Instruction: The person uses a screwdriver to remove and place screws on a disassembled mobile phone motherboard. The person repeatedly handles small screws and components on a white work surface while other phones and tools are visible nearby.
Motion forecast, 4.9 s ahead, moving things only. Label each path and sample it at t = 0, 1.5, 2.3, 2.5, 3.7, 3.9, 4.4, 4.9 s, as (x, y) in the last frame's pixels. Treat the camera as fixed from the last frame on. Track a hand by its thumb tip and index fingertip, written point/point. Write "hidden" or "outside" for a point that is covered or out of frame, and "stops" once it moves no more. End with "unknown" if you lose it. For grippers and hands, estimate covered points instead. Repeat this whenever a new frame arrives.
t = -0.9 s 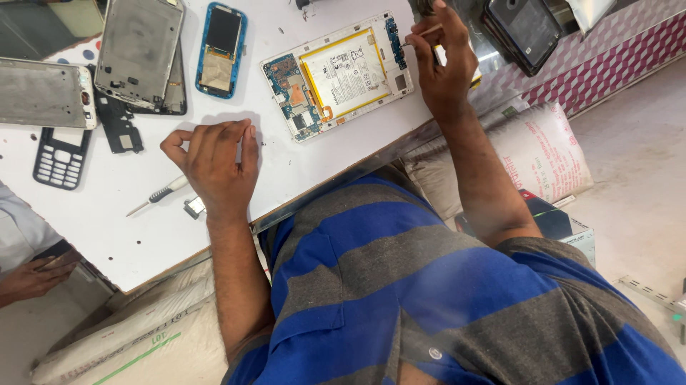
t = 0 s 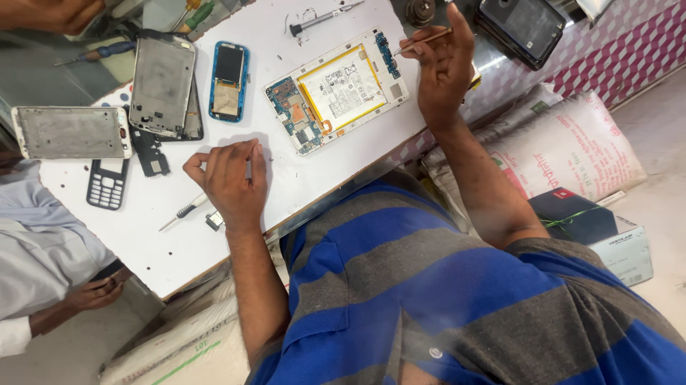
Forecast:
copper-colored precision screwdriver: (424, 41) (391, 84) (335, 112) (333, 114) (338, 117) (339, 119) (344, 121) (343, 128)
left hand: (258, 143)/(254, 146) (273, 146)/(263, 141) (314, 143)/(295, 137) (311, 141)/(298, 141) (308, 150)/(299, 151) (308, 150)/(298, 152) (314, 146)/(305, 150) (316, 146)/(307, 153)
right hand: (421, 44)/(452, 8) (387, 84)/(409, 50) (336, 116)/(348, 81) (334, 116)/(344, 83) (337, 120)/(349, 90) (338, 121)/(350, 93) (343, 125)/(357, 101) (338, 136)/(351, 114)

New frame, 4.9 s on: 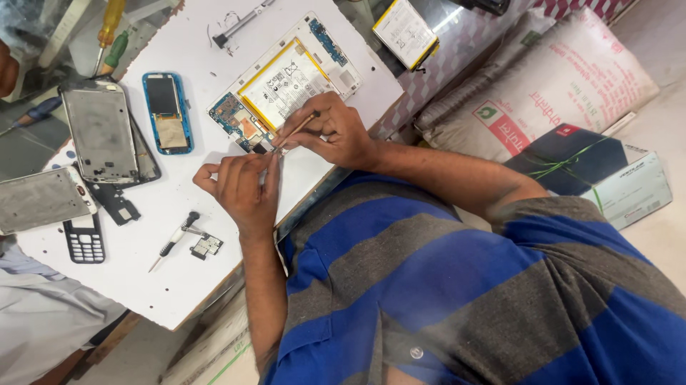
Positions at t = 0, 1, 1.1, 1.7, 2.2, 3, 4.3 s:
copper-colored precision screwdriver: (296, 130) (299, 124) (298, 122) (297, 112) (295, 115) (296, 118) (353, 31)
left hand: (276, 153)/(267, 162) (289, 150)/(272, 152) (290, 149)/(270, 148) (276, 143)/(259, 145) (273, 142)/(261, 145) (277, 145)/(264, 148) (282, 149)/(268, 146)
right hand: (294, 139)/(299, 115) (298, 133)/(302, 104) (298, 129)/(302, 101) (296, 111)/(305, 89) (292, 114)/(301, 91) (293, 118)/(300, 95) (353, 33)/outside

